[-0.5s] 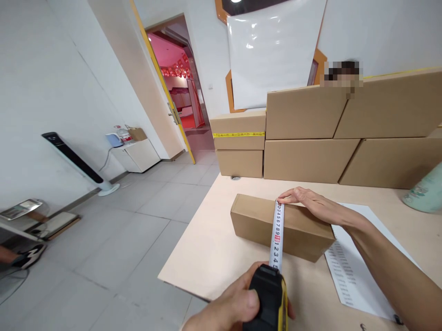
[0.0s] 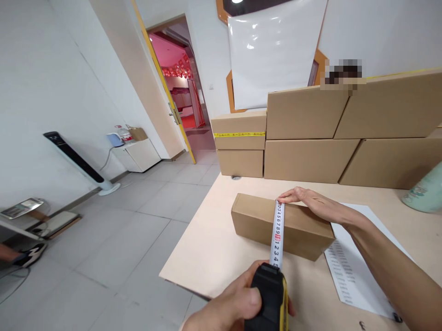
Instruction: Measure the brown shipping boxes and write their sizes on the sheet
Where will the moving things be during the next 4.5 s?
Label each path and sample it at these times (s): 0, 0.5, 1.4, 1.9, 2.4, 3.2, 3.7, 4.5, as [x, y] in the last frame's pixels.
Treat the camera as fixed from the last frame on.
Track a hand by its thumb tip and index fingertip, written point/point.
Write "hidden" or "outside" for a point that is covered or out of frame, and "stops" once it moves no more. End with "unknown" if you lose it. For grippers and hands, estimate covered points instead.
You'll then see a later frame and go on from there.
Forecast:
yellow and black tape measure: [269, 299] [266, 299] [253, 287] [235, 250] [228, 249] stops
black and clear pen: [397, 317] [397, 317] [397, 317] [385, 271] outside [419, 284] [412, 283] [410, 283]
left hand: [257, 293]/[284, 275] [263, 309]/[281, 268] [248, 318]/[265, 265] [227, 264]/[238, 234] outside outside/[372, 316] outside/[374, 311] outside/[375, 315]
right hand: [293, 192]/[277, 202] [285, 199]/[277, 199] [309, 294]/[299, 277] [365, 254]/[376, 266] [410, 259]/[398, 247] [357, 262]/[370, 280] [357, 266]/[372, 284] [358, 266]/[372, 284]

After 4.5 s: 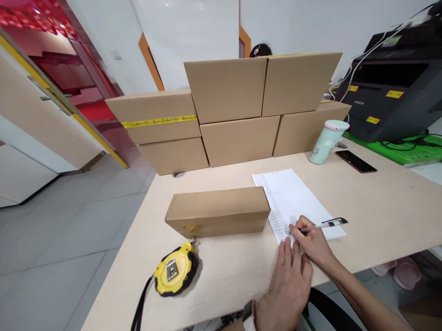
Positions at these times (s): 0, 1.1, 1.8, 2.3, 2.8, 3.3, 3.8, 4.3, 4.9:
yellow and black tape measure: [174, 269] [174, 269] [174, 269] [174, 269] [174, 269] [174, 269] [174, 269] [180, 274] [58, 324]
small brown shipping box with white label: [218, 211] [218, 211] [218, 211] [218, 211] [218, 211] [218, 211] [218, 211] [218, 211] [214, 245]
black and clear pen: [319, 226] [320, 226] [320, 225] [320, 225] [322, 225] [321, 225] [310, 228] [284, 275] [284, 275]
left hand: [306, 273]/[304, 255] [307, 272]/[304, 255] [307, 272]/[304, 255] [307, 273]/[305, 255] [308, 273]/[305, 256] [307, 273]/[304, 256] [319, 302]/[311, 263] [186, 300]/[173, 252] outside/[81, 289]
right hand: [291, 224]/[300, 233] [292, 225]/[301, 233] [293, 225]/[302, 233] [294, 224]/[303, 233] [294, 224]/[304, 233] [295, 224]/[304, 233] [306, 214]/[295, 207] [258, 221]/[248, 192] [250, 246]/[219, 262]

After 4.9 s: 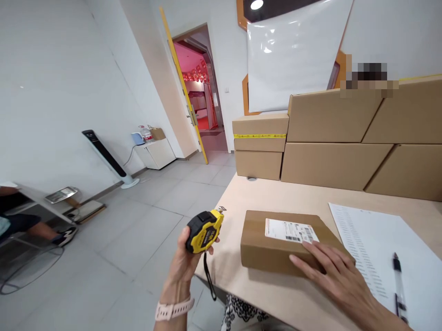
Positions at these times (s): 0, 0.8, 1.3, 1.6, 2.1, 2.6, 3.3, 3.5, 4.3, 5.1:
yellow and black tape measure: [203, 232] [269, 253] [226, 230] [225, 228] [225, 233] [225, 233] [226, 236] [230, 274] [322, 309] [315, 309]
left hand: [191, 224]/[210, 221] [268, 249]/[270, 244] [229, 217]/[227, 229] [228, 214]/[229, 225] [227, 219]/[228, 230] [226, 219]/[228, 229] [227, 227]/[228, 234] [225, 278]/[239, 253] [333, 311]/[317, 275] [329, 328]/[310, 289]
right hand: [326, 267]/[293, 259] [318, 252]/[311, 242] [336, 240]/[329, 234] [335, 243]/[331, 242] [334, 242]/[334, 246] [334, 242]/[335, 247] [337, 243]/[335, 243] [350, 233]/[348, 233] [291, 212]/[288, 212] [284, 217]/[282, 216]

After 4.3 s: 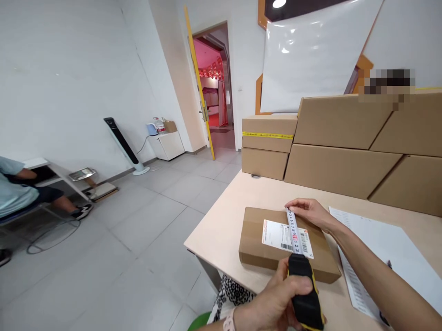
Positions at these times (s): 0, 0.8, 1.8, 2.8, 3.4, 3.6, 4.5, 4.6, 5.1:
yellow and black tape measure: [304, 290] [297, 290] [303, 306] [304, 308] [303, 307] [302, 307] [235, 280] [215, 274] [231, 233]
small brown shipping box with white label: [286, 244] [286, 244] [286, 244] [286, 244] [286, 244] [286, 244] [286, 244] [286, 244] [293, 229]
left hand: [312, 288]/[304, 264] [306, 303]/[297, 276] outside/[299, 269] outside/[299, 268] outside/[300, 269] outside/[300, 270] [229, 305]/[232, 239] [214, 292]/[212, 240] [233, 245]/[227, 209]
right hand: [288, 208]/[286, 208] [281, 212]/[280, 212] [286, 212]/[280, 215] [291, 216]/[280, 214] [291, 217]/[280, 214] [291, 216]/[280, 214] [333, 216]/[321, 205] [349, 244]/[335, 232] [332, 263]/[339, 251]

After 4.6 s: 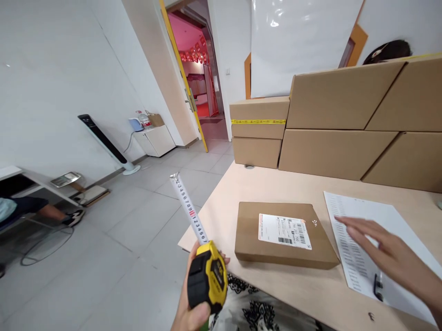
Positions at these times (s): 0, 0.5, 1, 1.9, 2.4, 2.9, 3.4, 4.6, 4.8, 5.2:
yellow and black tape measure: [207, 280] [223, 234] [234, 235] [267, 241] [263, 238] [264, 237] [264, 239] [265, 240] [265, 240] [261, 268]
small brown shipping box with white label: [284, 234] [289, 221] [286, 197] [288, 196] [291, 191] stops
left hand: [206, 304]/[204, 242] [224, 248]/[218, 207] [231, 232]/[240, 203] [273, 230]/[281, 232] [265, 221]/[282, 235] [266, 219]/[283, 235] [266, 221]/[283, 238] [268, 222]/[283, 238] [268, 224]/[282, 238] [266, 308]/[275, 230]
right hand: [346, 231]/[331, 219] [329, 252]/[336, 238] [316, 204]/[328, 191] [316, 207]/[327, 182] [335, 185]/[315, 180] [301, 173]/[288, 175] [300, 171]/[289, 176] [301, 171]/[289, 176] [300, 172]/[289, 176] [343, 189]/[333, 183]

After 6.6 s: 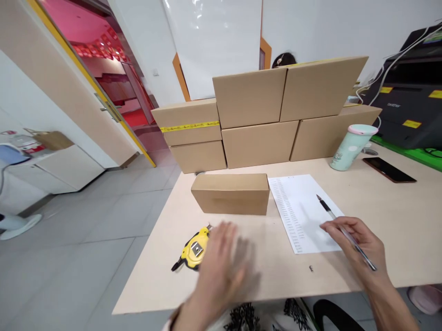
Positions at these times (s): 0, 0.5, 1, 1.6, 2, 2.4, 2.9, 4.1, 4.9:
black and clear pen: [346, 232] [341, 245] [349, 239] [338, 232] [336, 232] [337, 231] [336, 231] [340, 231] [341, 231]
left hand: [243, 265]/[240, 230] [318, 291]/[314, 258] [314, 276]/[312, 257] stops
right hand: [330, 224]/[332, 225] [319, 226]/[315, 235] [303, 225]/[310, 234] [304, 226]/[317, 240] [302, 227]/[316, 240] [304, 228]/[316, 239] [304, 227]/[316, 239] [306, 228]/[318, 239] [308, 227]/[319, 239]

